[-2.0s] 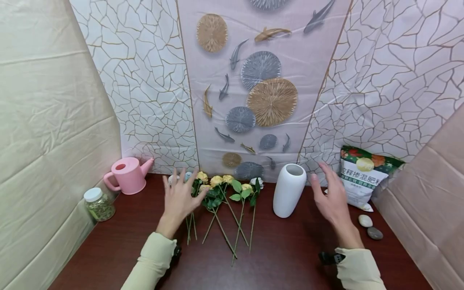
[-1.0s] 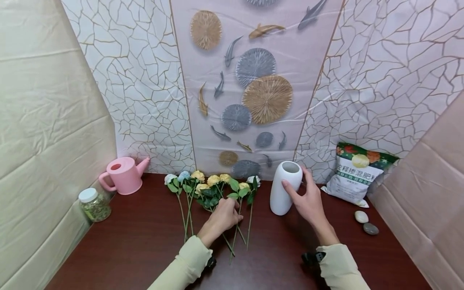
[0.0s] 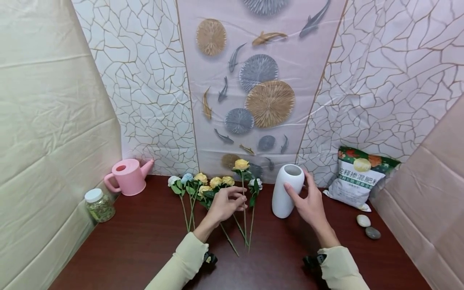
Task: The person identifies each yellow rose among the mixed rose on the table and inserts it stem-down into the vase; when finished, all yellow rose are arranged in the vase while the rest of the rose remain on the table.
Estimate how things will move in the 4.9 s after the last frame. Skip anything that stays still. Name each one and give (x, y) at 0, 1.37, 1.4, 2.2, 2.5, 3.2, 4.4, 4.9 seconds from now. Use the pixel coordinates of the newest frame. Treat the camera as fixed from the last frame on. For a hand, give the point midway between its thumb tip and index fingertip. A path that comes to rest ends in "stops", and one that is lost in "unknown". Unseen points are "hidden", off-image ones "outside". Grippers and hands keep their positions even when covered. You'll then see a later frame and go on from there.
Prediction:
yellow rose: (244, 190) (254, 128) (254, 128) (287, 150) (293, 154) (298, 164) stops
left hand: (251, 194) (266, 136) (266, 134) (292, 155) (295, 159) (298, 165) (242, 188) (235, 205)

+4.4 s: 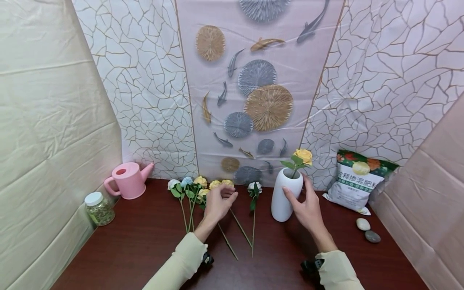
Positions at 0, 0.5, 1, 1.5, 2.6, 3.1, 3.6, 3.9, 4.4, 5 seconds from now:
yellow rose: (229, 208) (229, 208) (226, 205) (229, 200) (244, 178) (244, 161) (252, 139) (252, 132) (260, 134) (268, 140)
left hand: (241, 191) (235, 208) (237, 209) (240, 203) (249, 185) (252, 171) (262, 152) (265, 146) (271, 145) (277, 149)

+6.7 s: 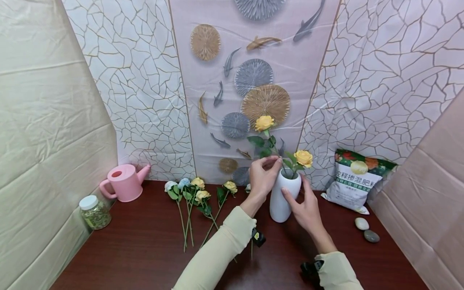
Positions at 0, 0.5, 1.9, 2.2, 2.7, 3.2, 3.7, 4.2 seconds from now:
yellow rose: (276, 151) (285, 162) (288, 165) stops
left hand: (285, 158) (288, 165) (268, 177) (244, 190) (214, 194) (213, 206) (213, 210) (214, 210)

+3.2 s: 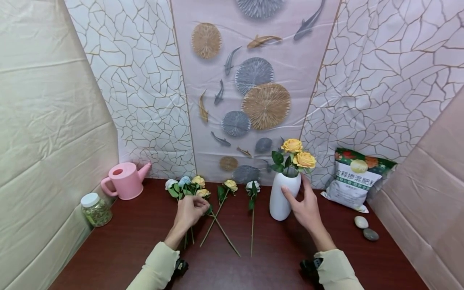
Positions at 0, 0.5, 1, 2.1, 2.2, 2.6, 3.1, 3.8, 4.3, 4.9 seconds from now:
yellow rose: (213, 214) (213, 213) (212, 211) (228, 179) (230, 176) (238, 159) (247, 147) (249, 136) (257, 143) (265, 150)
left hand: (214, 204) (213, 208) (214, 208) (232, 174) (234, 170) (241, 154) (248, 142) (247, 128) (256, 135) (266, 143)

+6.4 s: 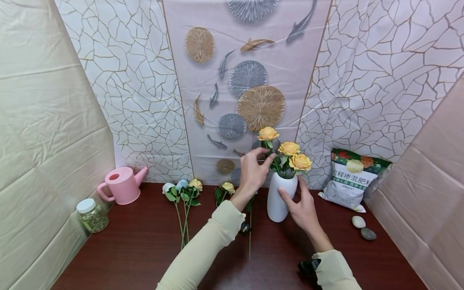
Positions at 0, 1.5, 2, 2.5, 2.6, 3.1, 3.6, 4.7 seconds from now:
yellow rose: (222, 200) (222, 200) (222, 200) (222, 200) (222, 200) (222, 200) (222, 200) (214, 209)
left hand: (278, 152) (286, 158) (273, 159) (239, 175) (235, 179) (221, 194) (222, 205) (221, 215)

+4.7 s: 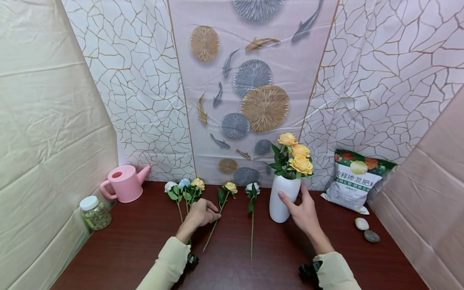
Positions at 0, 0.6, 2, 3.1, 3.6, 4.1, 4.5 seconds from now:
yellow rose: (221, 209) (222, 208) (226, 180) (247, 147) (255, 135) (260, 138) (268, 144)
left hand: (224, 214) (225, 213) (233, 191) (256, 159) (268, 148) (272, 149) (278, 154)

